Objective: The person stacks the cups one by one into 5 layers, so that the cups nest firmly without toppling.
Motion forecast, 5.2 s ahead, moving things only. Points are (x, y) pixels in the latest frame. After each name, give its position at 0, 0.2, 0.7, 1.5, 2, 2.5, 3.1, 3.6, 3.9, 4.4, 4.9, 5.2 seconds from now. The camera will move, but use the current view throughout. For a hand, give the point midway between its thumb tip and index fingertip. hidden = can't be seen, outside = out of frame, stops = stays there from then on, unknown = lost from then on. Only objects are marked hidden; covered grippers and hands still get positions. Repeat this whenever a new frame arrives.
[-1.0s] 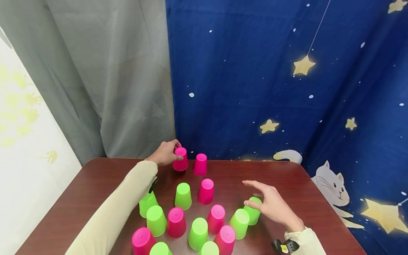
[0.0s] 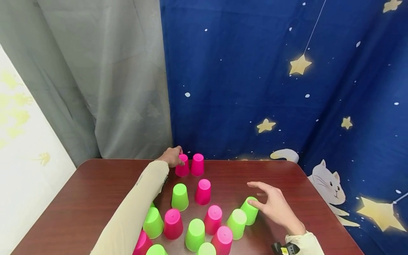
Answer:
green plastic cup: (249, 210) (249, 210) (249, 210) (238, 194) (223, 174) (214, 166) stops
pink plastic cup: (143, 244) (143, 244) (143, 244) (143, 244) (143, 244) (143, 244) (139, 243) (132, 237) (131, 223) (151, 166) (162, 164) (164, 167)
left hand: (178, 160) (177, 161) (163, 153) (127, 201) (130, 226) (136, 239) (135, 239) (127, 231) (126, 215) (145, 161) (155, 158) (159, 162)
right hand: (244, 194) (245, 196) (244, 201) (235, 188) (220, 168) (210, 160) (212, 158) (223, 166) (229, 188) (231, 219) stops

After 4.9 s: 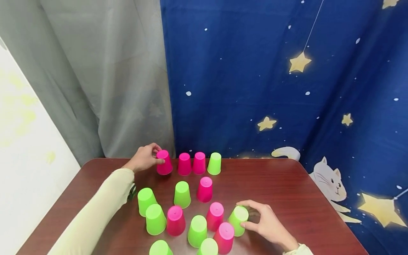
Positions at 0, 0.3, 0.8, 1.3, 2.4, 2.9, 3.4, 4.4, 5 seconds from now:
green plastic cup: (238, 220) (238, 220) (238, 219) (235, 202) (228, 165) stops
green plastic cup: (147, 200) (147, 200) (147, 200) (147, 200) (147, 200) (150, 198) (151, 191) (177, 147) (176, 149)
left hand: (158, 156) (161, 161) (164, 161) (158, 162) (131, 195) (143, 194) (147, 186) (172, 141) (168, 143)
right hand: (234, 216) (235, 216) (235, 215) (233, 197) (227, 160) (227, 160) (232, 162) (223, 231) (220, 232)

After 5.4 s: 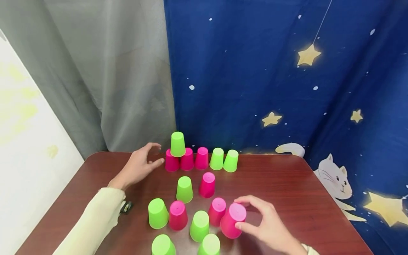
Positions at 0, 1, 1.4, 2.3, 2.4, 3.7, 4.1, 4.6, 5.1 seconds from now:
pink plastic cup: (233, 220) (204, 146) (198, 143) stops
green plastic cup: (163, 246) (163, 246) (163, 248) (167, 238) (171, 223) (217, 139) (214, 141) stops
left hand: (157, 154) (162, 241) (163, 244) (167, 232) (171, 217) (214, 133) (213, 134) (212, 136) (208, 131)
right hand: (230, 214) (201, 139) (194, 136) (204, 134) (208, 138) (215, 206) stops

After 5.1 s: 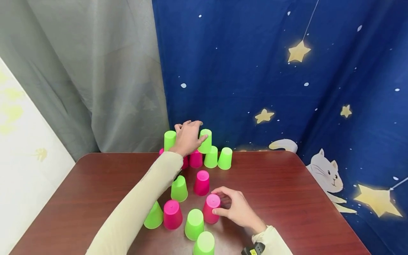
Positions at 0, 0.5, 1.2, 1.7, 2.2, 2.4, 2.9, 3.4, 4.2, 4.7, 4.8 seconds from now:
pink plastic cup: (212, 208) (222, 187) (222, 150) (220, 144) stops
green plastic cup: (154, 216) (154, 216) (154, 216) (145, 215) (147, 215) (147, 214) (142, 190) (157, 143) (180, 123) stops
left hand: (201, 130) (169, 154) (151, 204) (149, 207) (147, 208) (146, 209) (141, 182) (156, 136) (176, 115) (173, 116) (170, 117)
right hand: (207, 203) (220, 181) (220, 144) (219, 137) (220, 135) (224, 137) (223, 156) (208, 207) (202, 243) (200, 246) (200, 245)

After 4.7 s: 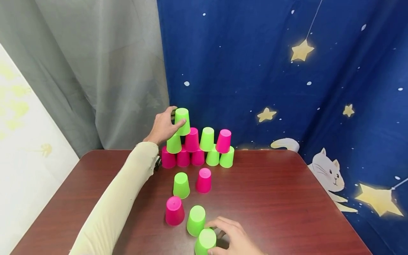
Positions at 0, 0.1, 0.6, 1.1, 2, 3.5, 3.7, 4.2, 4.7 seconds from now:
green plastic cup: (205, 242) (206, 243) (215, 230) (215, 196) (208, 124) (202, 121) stops
pink plastic cup: (175, 211) (175, 211) (175, 211) (175, 211) (175, 212) (169, 207) (167, 198) (185, 149) (216, 117)
left hand: (176, 114) (173, 115) (164, 171) (172, 206) (171, 208) (167, 201) (165, 191) (183, 143) (215, 111)
right hand: (202, 242) (202, 241) (212, 225) (213, 190) (204, 116) (201, 111) (205, 115) (205, 166) (190, 218)

